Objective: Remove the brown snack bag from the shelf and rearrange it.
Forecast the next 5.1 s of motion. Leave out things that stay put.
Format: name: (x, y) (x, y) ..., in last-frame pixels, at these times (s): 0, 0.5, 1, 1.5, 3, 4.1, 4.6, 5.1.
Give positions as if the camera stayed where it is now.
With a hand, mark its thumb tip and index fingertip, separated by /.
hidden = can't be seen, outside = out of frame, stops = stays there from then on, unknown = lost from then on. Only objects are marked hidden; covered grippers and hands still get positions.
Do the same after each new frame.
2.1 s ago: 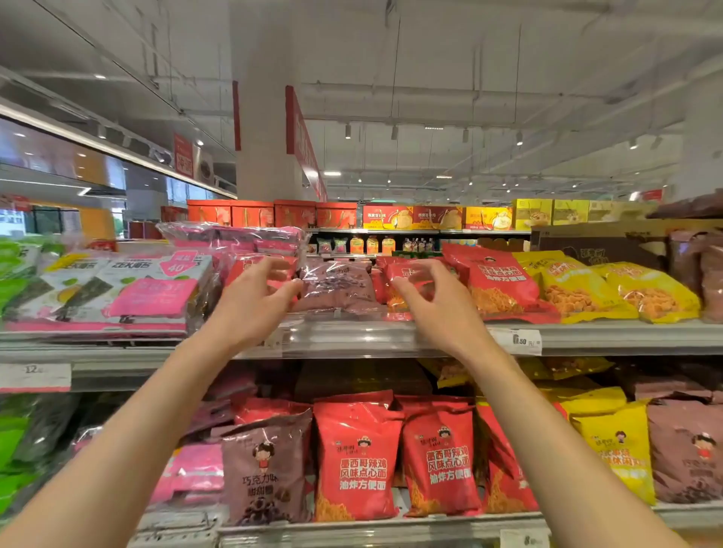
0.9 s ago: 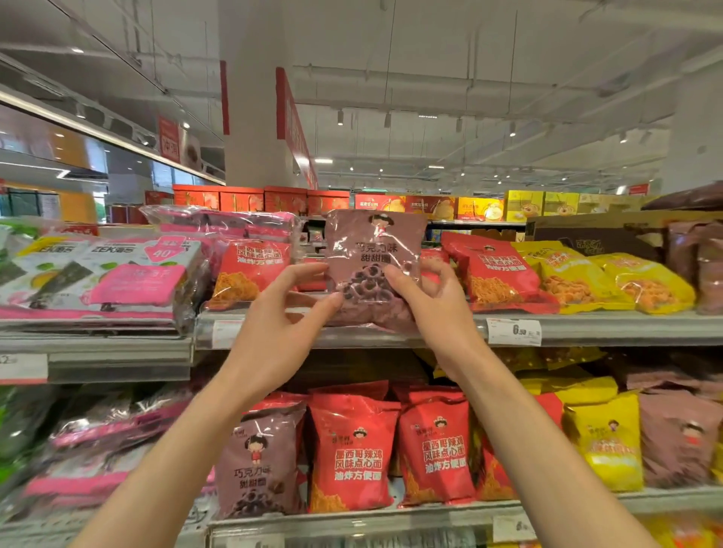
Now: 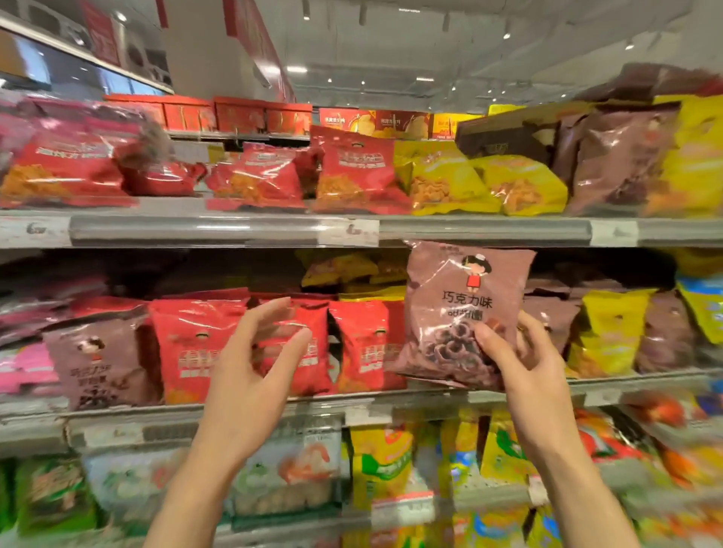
brown chocolate snack bag: (463, 315) (591, 326) (651, 286) outside outside (687, 161) stops
yellow snack bag: (691, 156) (691, 156) (691, 156) (691, 156) outside (674, 159) (679, 179) (619, 267)
left hand: (309, 330)/(295, 303) (471, 326)/(448, 299) (516, 287)/(498, 258) (688, 223)/(671, 198) outside (680, 153)/(655, 154) (681, 175)/(666, 178) (617, 269)/(600, 277)
right hand: (479, 335)/(487, 310) (620, 339)/(613, 318) (677, 297)/(676, 277) outside outside (722, 168)/outside outside (705, 295)/(702, 278)

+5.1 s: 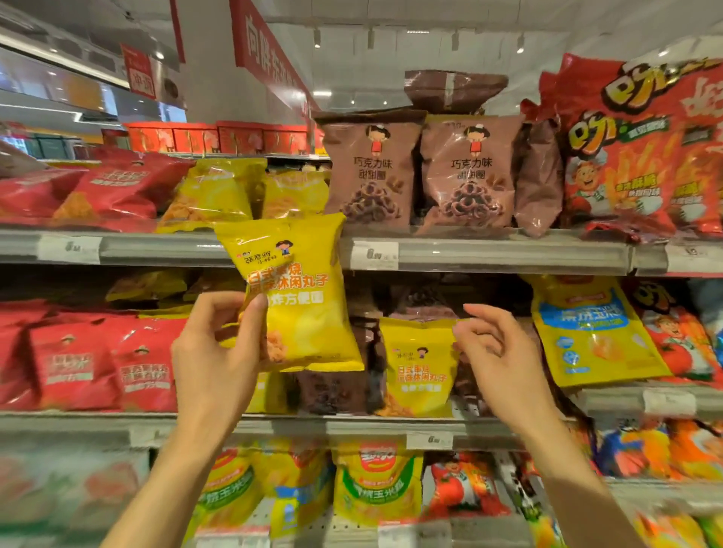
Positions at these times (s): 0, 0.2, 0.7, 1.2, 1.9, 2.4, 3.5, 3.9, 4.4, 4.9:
yellow snack bag: (291, 293) (213, 309) outside outside outside outside outside (44, 155) (136, 196) (139, 193)
red snack bag: (122, 189) (122, 189) (122, 189) (122, 189) (122, 189) (122, 189) (104, 185) (161, 159) (168, 163) (27, 145)
left hand: (256, 295)/(250, 303) (184, 312)/(180, 318) outside outside outside outside outside outside (106, 183)/(107, 177) outside
right hand: (457, 329)/(462, 309) (404, 348)/(413, 328) (240, 340)/(251, 319) (139, 231)/(151, 210) (3, 202)/(27, 185) outside/(25, 195) (114, 175)/(128, 197) (179, 142)/(200, 156) (194, 153)/(208, 165) (78, 140)/(92, 148)

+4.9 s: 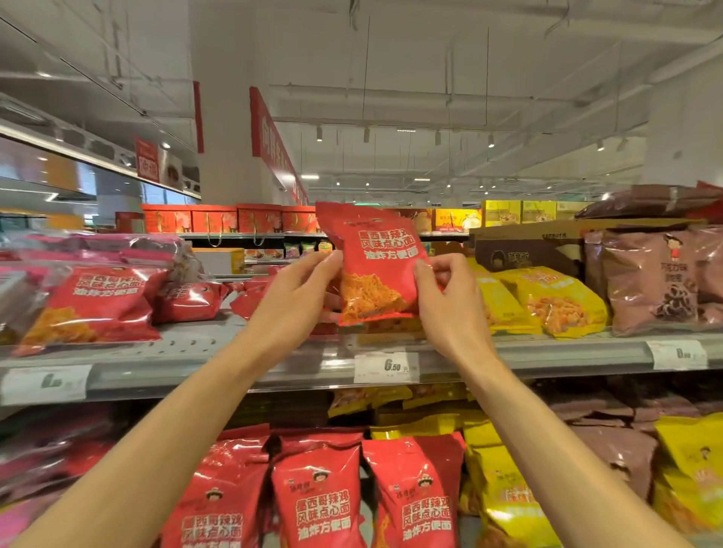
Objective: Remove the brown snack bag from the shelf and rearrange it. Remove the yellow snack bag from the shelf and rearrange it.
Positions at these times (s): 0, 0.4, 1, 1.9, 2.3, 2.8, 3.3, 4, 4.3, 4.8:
red snack bag: (375, 263) (253, 272) (207, 293) (208, 295) (207, 304) stops
brown chocolate snack bag: (92, 535) (92, 535) (92, 535) (92, 535) (92, 535) (92, 535) (92, 535) (84, 534) (46, 524) outside
left hand: (337, 250)/(354, 252) (219, 270)/(209, 252) (182, 290)/(162, 283) (234, 304)/(238, 277) (186, 302)/(190, 281) (109, 496)/(107, 481) outside outside/(40, 535) outside/(6, 526) outside
right hand: (422, 256)/(424, 262) (294, 284)/(299, 282) (281, 315)/(283, 297) (344, 299)/(358, 284) (348, 306)/(356, 286) (320, 487)/(321, 470) outside outside/(154, 513) (61, 540)/(115, 498) outside

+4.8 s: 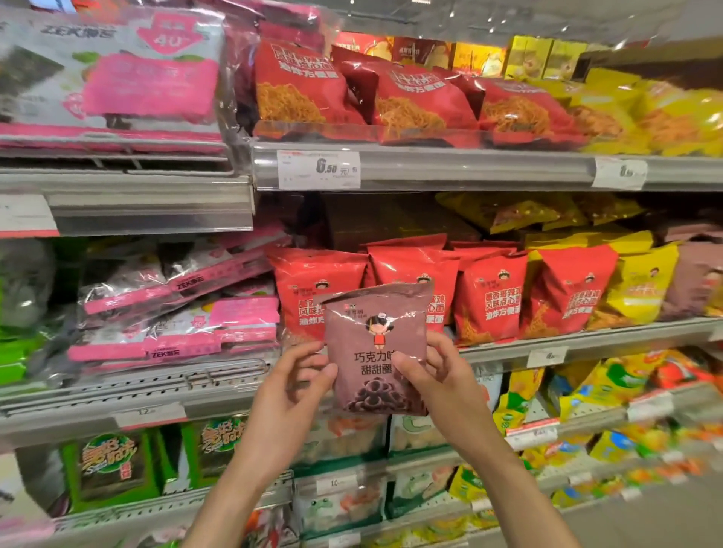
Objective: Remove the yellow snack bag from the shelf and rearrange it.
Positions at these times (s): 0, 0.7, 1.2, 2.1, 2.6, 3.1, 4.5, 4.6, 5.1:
brown chocolate snack bag: (377, 350) (670, 402) outside outside outside outside outside outside outside
left hand: (331, 370)/(325, 344) (580, 387)/(562, 374) (721, 336)/(695, 332) (718, 299)/(715, 288) outside outside outside outside outside
right hand: (395, 356)/(402, 336) (693, 409)/(686, 397) outside outside outside outside outside outside outside

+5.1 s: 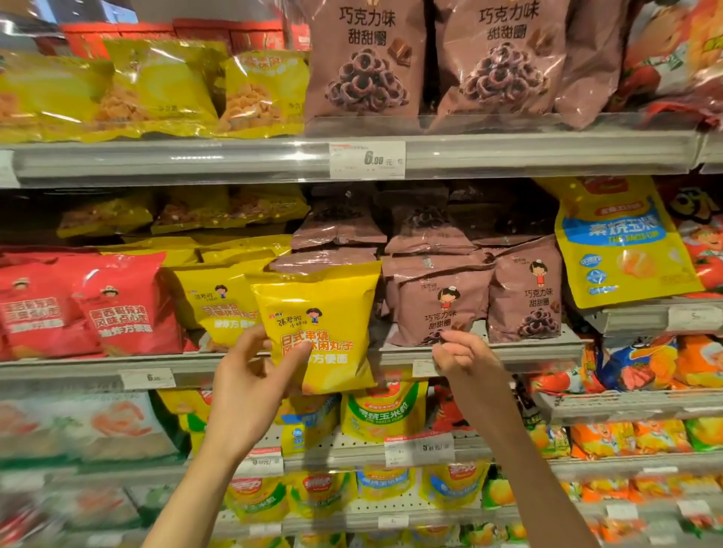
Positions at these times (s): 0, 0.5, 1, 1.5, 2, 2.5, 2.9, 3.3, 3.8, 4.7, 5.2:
yellow snack bag: (319, 329) (159, 360) (29, 345) outside outside (64, 293) (142, 296) (140, 297) stops
red snack bag: (127, 305) (127, 305) (127, 305) (133, 304) (100, 300) (125, 318) (170, 326) (186, 331) (139, 359) outside outside
left hand: (307, 345)/(293, 343) (125, 379)/(131, 364) outside/(6, 359) outside outside (47, 301)/(35, 299) (124, 300)/(121, 292) (127, 307)/(125, 299) (41, 342)/(40, 327) outside outside
right hand: (435, 349)/(440, 336) (306, 393)/(313, 381) (198, 374)/(196, 360) (106, 303)/(169, 279) (99, 280)/(126, 265) (116, 293)/(155, 278) (173, 302)/(196, 287) (185, 316)/(213, 300) (144, 346)/(159, 328) outside outside

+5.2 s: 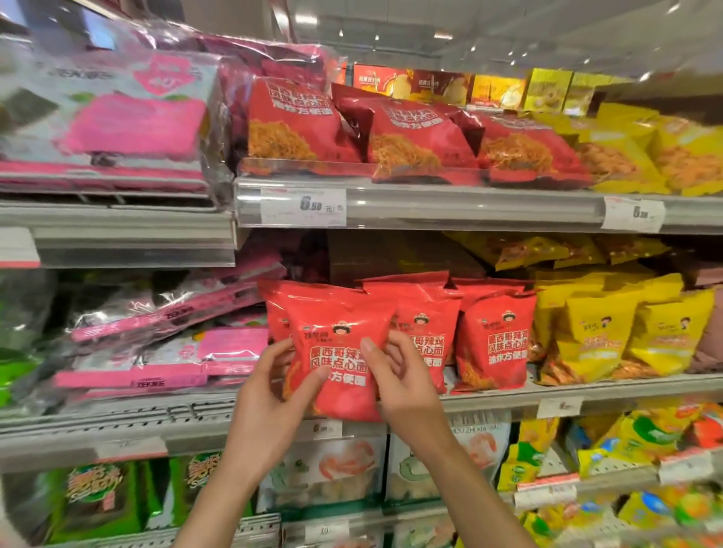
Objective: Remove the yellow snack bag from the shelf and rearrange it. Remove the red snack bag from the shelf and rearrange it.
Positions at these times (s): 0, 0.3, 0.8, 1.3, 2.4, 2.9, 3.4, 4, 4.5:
red snack bag: (337, 351) (312, 339) (303, 326) (321, 345) (319, 342) (319, 342) (319, 342) hidden hidden
left hand: (327, 372)/(305, 342) (303, 348)/(277, 325) (292, 339)/(262, 323) (321, 368)/(268, 325) (322, 371)/(313, 334) (403, 471)/(390, 446) (563, 482)/(559, 473) (597, 452)/(604, 448) (631, 445)/(622, 429)
right hand: (363, 344)/(362, 338) (408, 351)/(437, 324) (378, 365)/(435, 316) (382, 367)/(433, 319) (431, 368)/(442, 342) (549, 481)/(541, 470) (699, 493)/(690, 487) outside outside

